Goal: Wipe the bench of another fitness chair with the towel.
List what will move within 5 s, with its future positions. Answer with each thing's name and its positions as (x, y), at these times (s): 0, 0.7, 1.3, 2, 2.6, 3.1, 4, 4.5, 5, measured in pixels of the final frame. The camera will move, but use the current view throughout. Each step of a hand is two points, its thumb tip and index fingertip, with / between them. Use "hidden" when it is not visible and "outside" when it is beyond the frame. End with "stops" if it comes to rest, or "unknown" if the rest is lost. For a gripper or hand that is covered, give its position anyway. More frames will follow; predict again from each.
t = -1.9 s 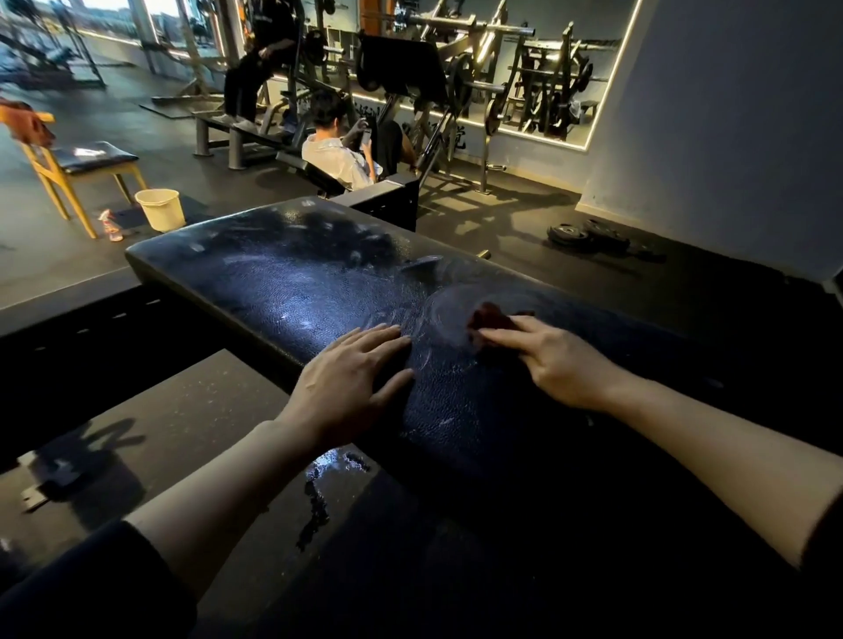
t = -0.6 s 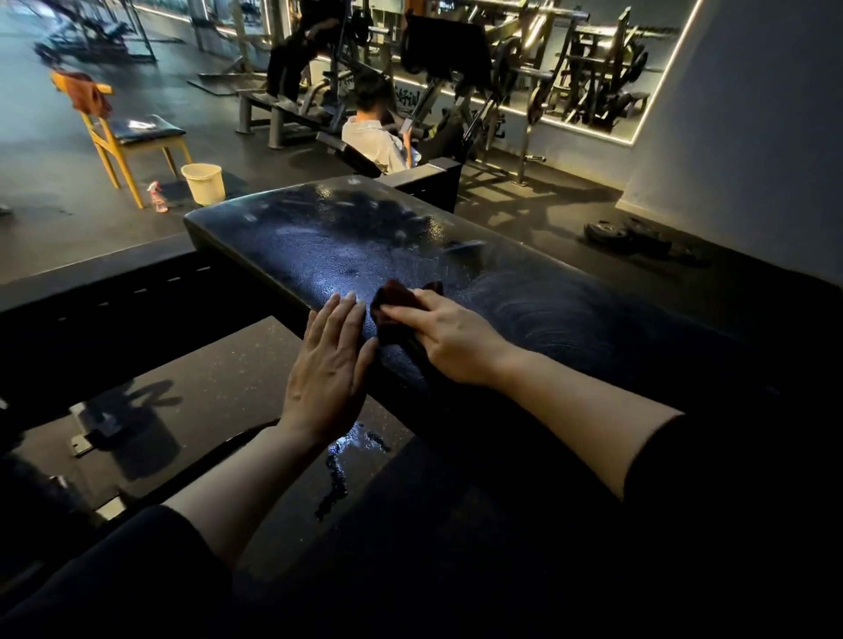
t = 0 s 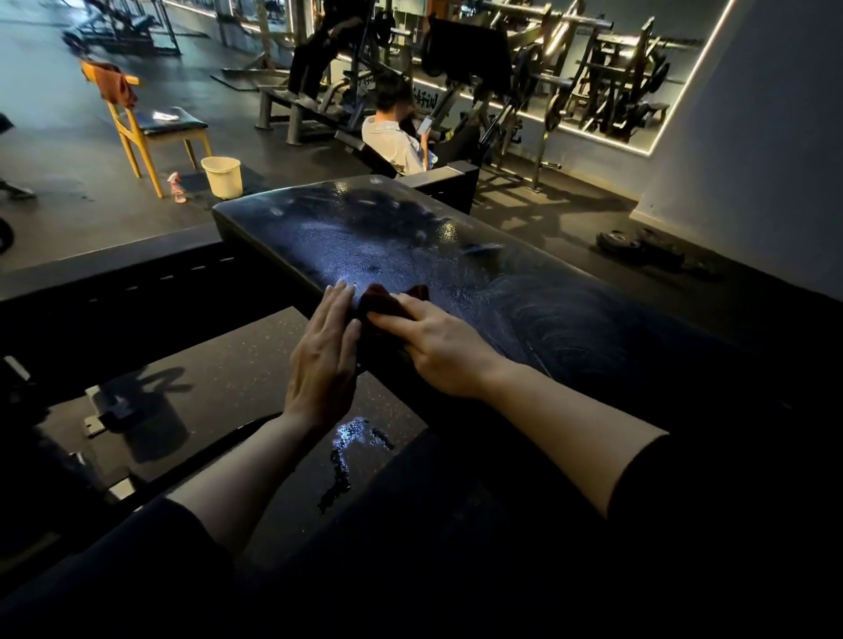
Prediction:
dark reddish-brown towel: (386, 308) (391, 328) (492, 351) (501, 355) (592, 358) (555, 344) (448, 331) (539, 385) (642, 453)
left hand: (357, 318)/(351, 284) (353, 295)/(357, 251) (458, 386)/(463, 359) (468, 395)/(446, 356) (579, 380)/(542, 396) (497, 348)/(475, 329) (404, 378)/(401, 329) (453, 400)/(450, 361) (537, 446)/(536, 423)
right hand: (398, 337)/(368, 307) (431, 316)/(400, 264) (521, 316)/(515, 312) (495, 386)/(491, 338) (574, 387)/(581, 330) (628, 357)/(647, 299) (426, 330)/(436, 290) (545, 428)/(515, 382) (650, 506)/(604, 446)

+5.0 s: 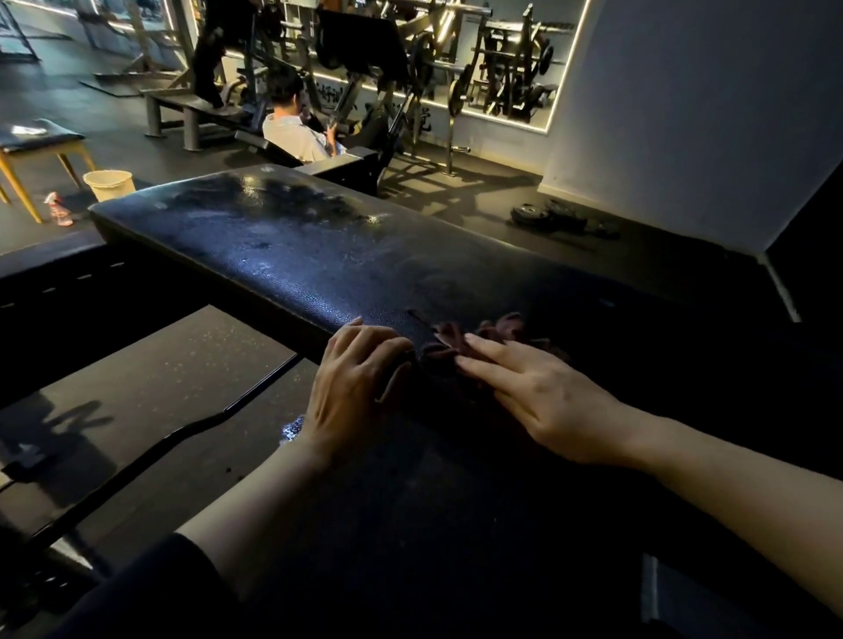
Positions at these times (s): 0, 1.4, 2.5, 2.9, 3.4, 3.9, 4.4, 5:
dark reddish-brown towel: (482, 345) (585, 345) (604, 309) (629, 305) (630, 330) (617, 335) (658, 320) (599, 305)
left hand: (407, 359)/(408, 344) (528, 356)/(536, 343) (545, 319)/(555, 307) (566, 333)/(577, 318) (594, 366)/(603, 350) (561, 381)/(571, 372) (582, 366)/(582, 360) (596, 341)/(598, 336)
right hand: (491, 383)/(455, 347) (577, 346)/(556, 319) (598, 314)/(585, 289) (641, 308)/(629, 287) (621, 361)/(615, 315) (653, 364)/(625, 330) (682, 345)/(666, 314) (646, 321)/(615, 302)

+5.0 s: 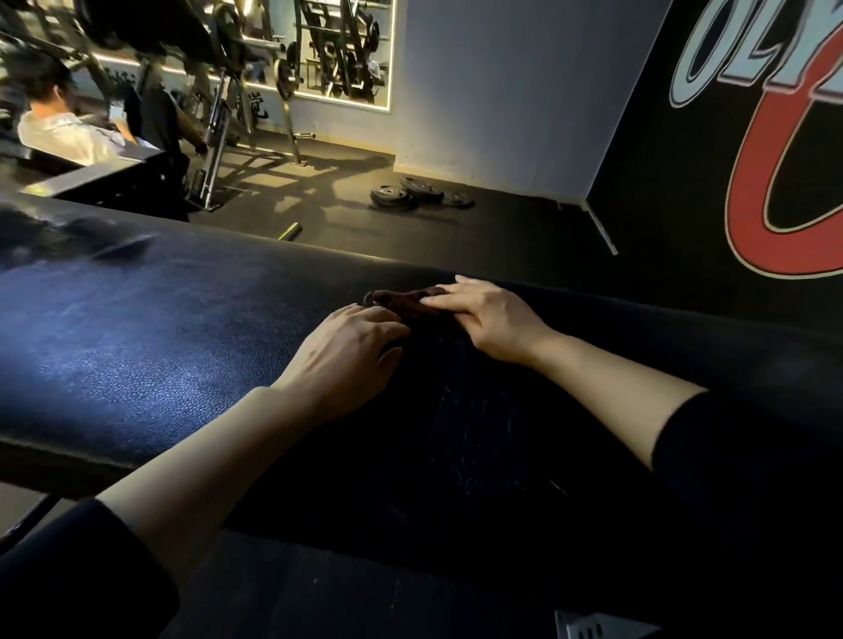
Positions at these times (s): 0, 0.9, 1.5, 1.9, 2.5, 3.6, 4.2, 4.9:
dark reddish-brown towel: (410, 303) (473, 299) (421, 284) (492, 310) (502, 382) (368, 398) (498, 420) (480, 369)
left hand: (400, 352)/(408, 341) (400, 336)/(417, 314) (371, 376)/(378, 361) (344, 426)/(349, 399) (340, 545)/(320, 462) (320, 530)/(311, 463) (468, 466)/(448, 426) (489, 404)/(480, 360)
right hand: (457, 311)/(424, 296) (459, 319)/(459, 267) (411, 327)/(395, 313) (522, 347)/(488, 316) (508, 445)/(470, 398) (350, 473)/(328, 404) (506, 480)/(457, 417) (533, 377)/(490, 369)

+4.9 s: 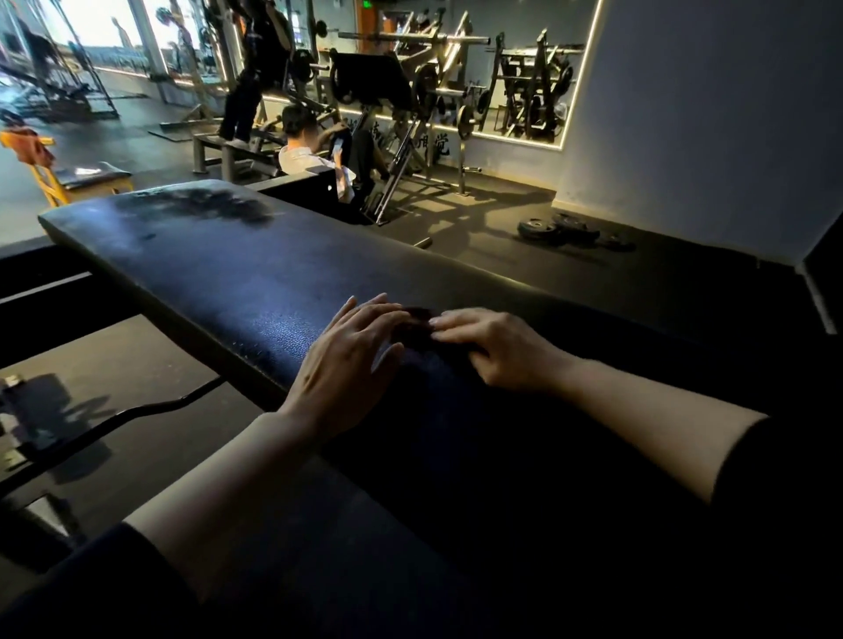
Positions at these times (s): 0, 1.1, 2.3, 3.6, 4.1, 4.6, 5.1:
dark reddish-brown towel: (424, 329) (353, 334) (335, 275) (306, 298) (298, 277) (299, 280) (289, 278)
left hand: (402, 346)/(409, 312) (298, 361)/(292, 341) (342, 293)/(331, 279) (255, 289)/(260, 288) (244, 284)/(257, 264) (229, 291)/(237, 272) (205, 337)/(203, 318)
right hand: (474, 352)/(435, 334) (412, 346)/(376, 334) (335, 310)/(342, 260) (310, 315)/(299, 286) (289, 287)/(287, 263) (311, 286)/(295, 274) (301, 292)/(287, 276)

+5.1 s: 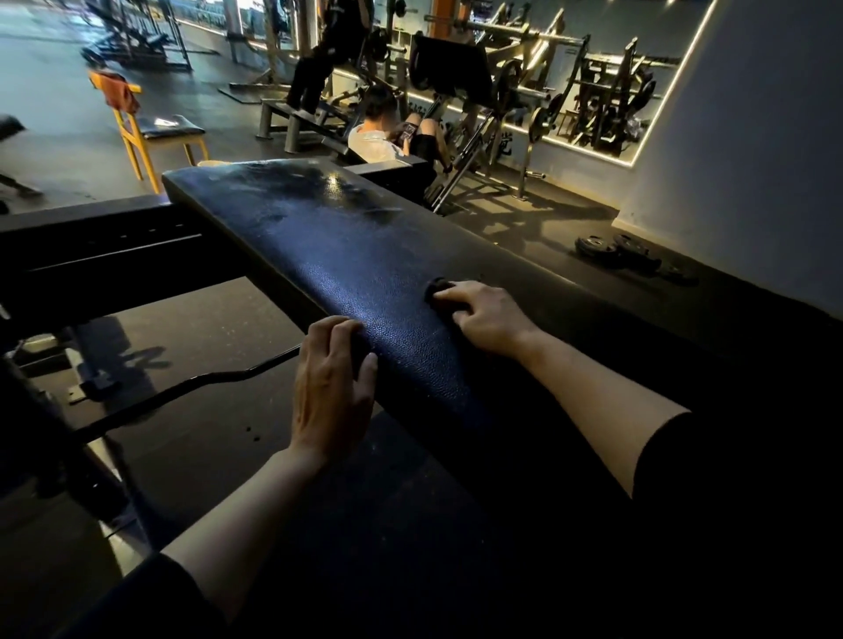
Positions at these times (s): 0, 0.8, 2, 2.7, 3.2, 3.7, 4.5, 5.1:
dark reddish-brown towel: (441, 292) (413, 335) (511, 316) (637, 312) (606, 343) (564, 431) (559, 453) (406, 367)
left hand: (372, 351)/(362, 327) (402, 389)/(388, 352) (498, 345)/(497, 340) (486, 354)/(495, 343) (495, 407)/(493, 387) (510, 439)/(497, 398) (510, 493)/(496, 453) (376, 429)/(360, 378)
right hand: (454, 311)/(436, 289) (425, 363)/(411, 314) (567, 351)/(520, 324) (662, 337)/(629, 298) (653, 384)/(608, 340) (607, 443)/(554, 376) (570, 523)/(522, 470) (405, 422)/(367, 389)

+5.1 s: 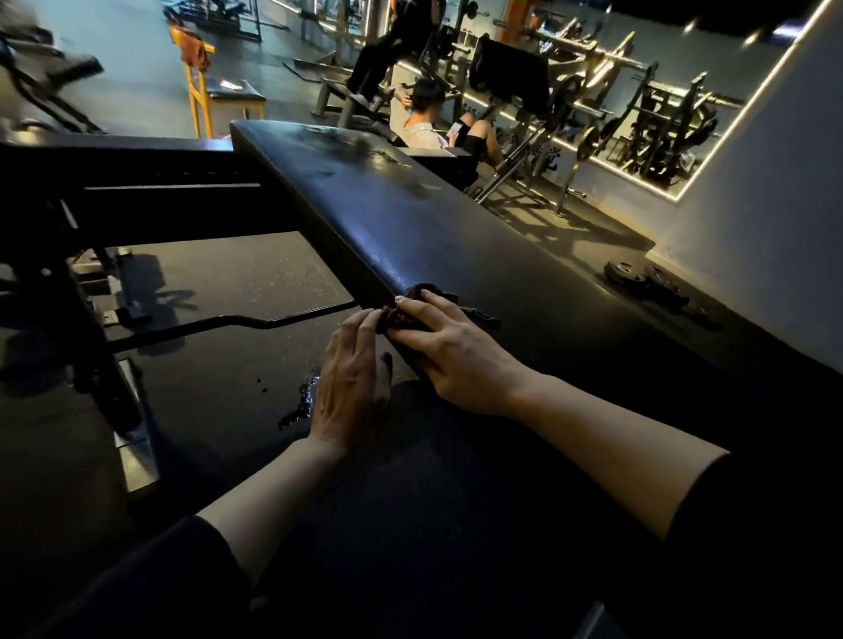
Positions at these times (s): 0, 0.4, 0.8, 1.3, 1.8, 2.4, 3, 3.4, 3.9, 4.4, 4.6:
dark reddish-brown towel: (421, 306) (361, 237) (370, 214) (418, 200) (477, 197) (451, 199) (429, 216) (403, 206) (425, 242) (411, 200) (386, 196)
left hand: (385, 355)/(379, 313) (337, 276)/(336, 244) (337, 223)/(350, 214) (387, 211)/(392, 218) (424, 208)/(432, 209) (430, 218)/(444, 221) (390, 223)/(403, 237) (374, 222)/(392, 236) (370, 218)/(387, 230) (364, 195)/(375, 211) (352, 185)/(359, 190)
right hand: (412, 352)/(385, 319) (352, 264)/(339, 239) (370, 241)/(355, 220) (419, 219)/(410, 204) (474, 214)/(466, 204) (452, 222)/(442, 204) (435, 249)/(434, 227) (393, 237)/(407, 210) (416, 235)/(445, 218) (380, 211)/(398, 181) (366, 199)/(407, 179)

